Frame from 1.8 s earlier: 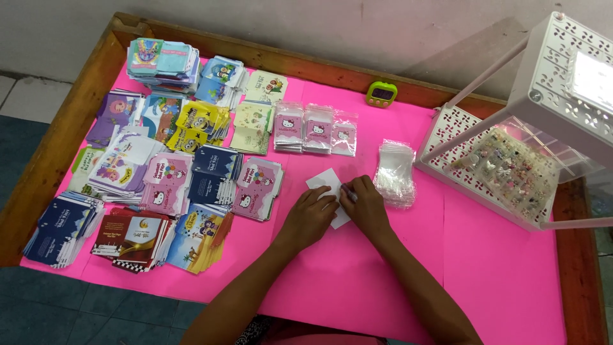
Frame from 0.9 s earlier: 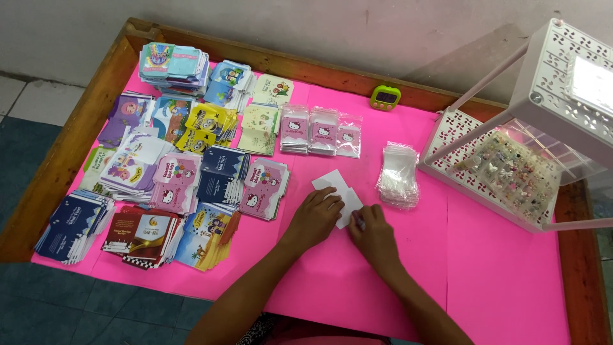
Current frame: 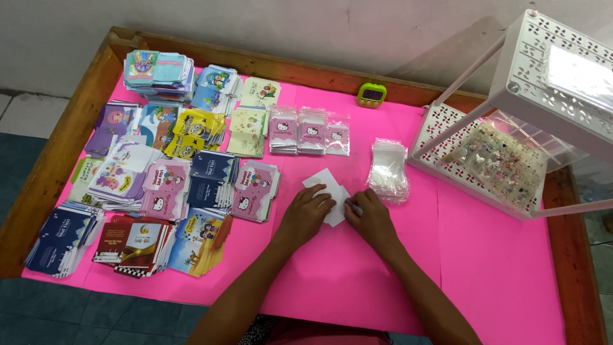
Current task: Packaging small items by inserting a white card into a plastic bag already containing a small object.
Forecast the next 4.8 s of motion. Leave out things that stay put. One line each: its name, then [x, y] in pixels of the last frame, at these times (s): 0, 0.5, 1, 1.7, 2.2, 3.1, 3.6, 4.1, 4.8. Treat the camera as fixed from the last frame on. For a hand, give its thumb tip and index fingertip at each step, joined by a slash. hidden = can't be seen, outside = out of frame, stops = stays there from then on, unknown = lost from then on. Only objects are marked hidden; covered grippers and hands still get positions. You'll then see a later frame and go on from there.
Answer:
small purple stick-shaped tool: [353, 207] [350, 196] [353, 213] [346, 226] [348, 196] [339, 228] [339, 230] [344, 191] [351, 198]
left hand: [329, 208]/[333, 204] [328, 207]/[330, 197] [329, 207]/[328, 192] [327, 208]/[333, 193] [328, 208]/[332, 193] [327, 208]/[333, 197] stops
right hand: [344, 207]/[351, 203] [343, 196]/[350, 194] [350, 213]/[355, 210] [334, 225]/[340, 219] [340, 196]/[346, 192] [329, 226]/[334, 223] [330, 228]/[333, 225] [337, 190]/[343, 188] [341, 196]/[348, 194]

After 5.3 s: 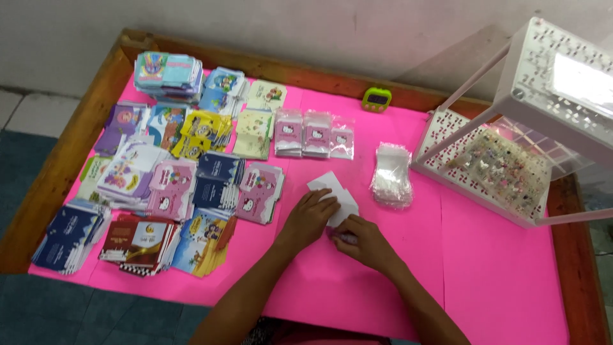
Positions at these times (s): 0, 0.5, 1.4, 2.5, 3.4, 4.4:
small purple stick-shaped tool: [344, 237] [425, 191] [424, 181] stops
left hand: [328, 213]/[337, 205] [335, 215]/[344, 209] [340, 232]/[342, 215] [333, 218]/[339, 219] stops
right hand: [333, 238]/[338, 233] [425, 187]/[436, 179] [433, 182]/[465, 181] [351, 220]/[356, 219] [351, 219]/[357, 219] [346, 221]/[354, 215]

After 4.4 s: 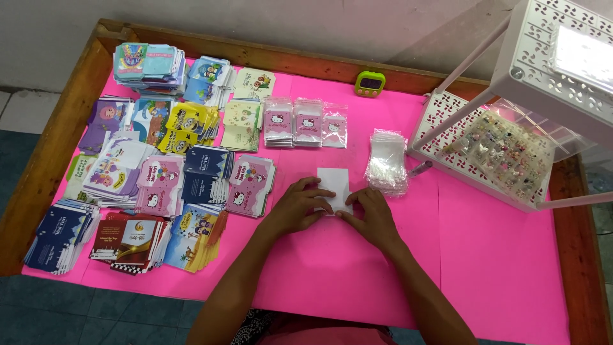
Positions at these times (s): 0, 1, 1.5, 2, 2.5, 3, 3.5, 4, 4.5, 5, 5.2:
white card with pink Hello Kitty front: [334, 192] [333, 194] [333, 193] [332, 192] [332, 193] [330, 190] [331, 191] [332, 190] [325, 202] stops
left hand: [323, 212]/[330, 212] [316, 215]/[328, 214] [317, 214]/[327, 210] [315, 216]/[325, 209] [313, 214]/[325, 212] [312, 214]/[324, 209] [315, 213]/[325, 210] [318, 214]/[332, 201] [332, 206]/[332, 199] [332, 201]/[333, 185] [331, 203]/[333, 187]
right hand: [340, 212]/[348, 205] [354, 212]/[355, 202] [323, 220]/[330, 232] [323, 218]/[330, 230] [353, 220]/[358, 229] [321, 217]/[326, 228] [349, 217]/[356, 228] [346, 215]/[355, 225] [342, 204]/[345, 184] stops

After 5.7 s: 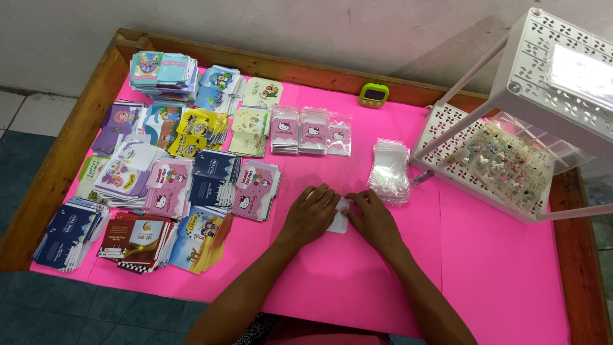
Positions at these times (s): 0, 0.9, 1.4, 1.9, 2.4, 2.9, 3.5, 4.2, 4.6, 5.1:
white card with pink Hello Kitty front: [329, 211] [325, 212] [326, 212] [325, 212] [325, 212] [324, 212] [330, 217] [332, 238] [325, 240] [334, 242]
left hand: [335, 208]/[338, 198] [335, 210]/[336, 200] [336, 210]/[335, 200] [337, 211]/[336, 201] [337, 211]/[336, 200] [337, 212]/[336, 201] [334, 207]/[331, 200] [335, 214]/[335, 212] [333, 214]/[333, 214] [332, 220]/[330, 219]
right hand: [346, 212]/[346, 197] [348, 213]/[345, 201] [348, 216]/[344, 201] [352, 213]/[341, 198] [353, 213]/[344, 199] [349, 212]/[350, 206] [344, 208]/[346, 201] [342, 209]/[342, 210] stops

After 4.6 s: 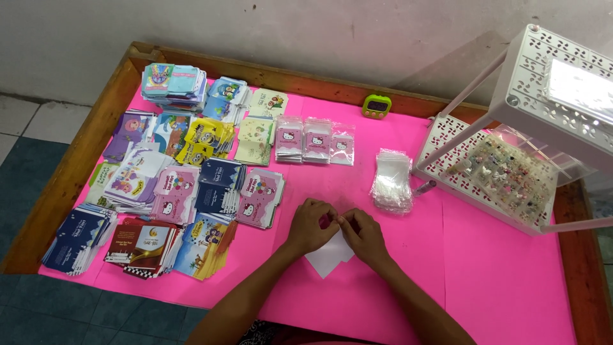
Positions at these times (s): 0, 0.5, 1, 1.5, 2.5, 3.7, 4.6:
white card with pink Hello Kitty front: [328, 248] [336, 250] [336, 249] [337, 251] [338, 249] [320, 222] [334, 199]
left hand: [335, 222]/[335, 221] [335, 228]/[332, 227] [338, 226]/[335, 224] [336, 229]/[332, 229] [340, 225]/[337, 225] [313, 196]/[314, 199] [318, 194]/[317, 190]
right hand: [341, 218]/[341, 223] [345, 216]/[345, 222] [346, 216]/[346, 221] [345, 217]/[345, 222] [351, 210]/[349, 219] [355, 210]/[355, 206] [368, 205]/[368, 187]

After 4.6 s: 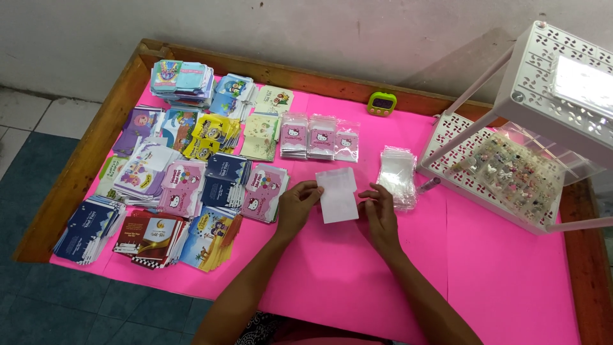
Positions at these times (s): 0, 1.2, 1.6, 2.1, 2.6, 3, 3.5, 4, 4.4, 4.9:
white card with pink Hello Kitty front: [337, 196] [360, 203] [358, 203] [357, 203] [357, 203] [359, 203] [358, 203] [356, 196] stops
left hand: [322, 189]/[320, 186] [337, 209]/[344, 197] [342, 209]/[340, 199] [341, 209]/[339, 198] [340, 209]/[340, 197] [340, 207]/[339, 189] [342, 208]/[348, 197] [336, 202]/[342, 192] stops
right hand: [371, 201]/[371, 184] [356, 204]/[375, 192] [361, 204]/[378, 191] [359, 205]/[377, 190] [359, 204]/[377, 190] [359, 204]/[379, 189] [361, 203]/[380, 188] [344, 210]/[360, 194] [344, 211]/[361, 196] [346, 208]/[356, 196]

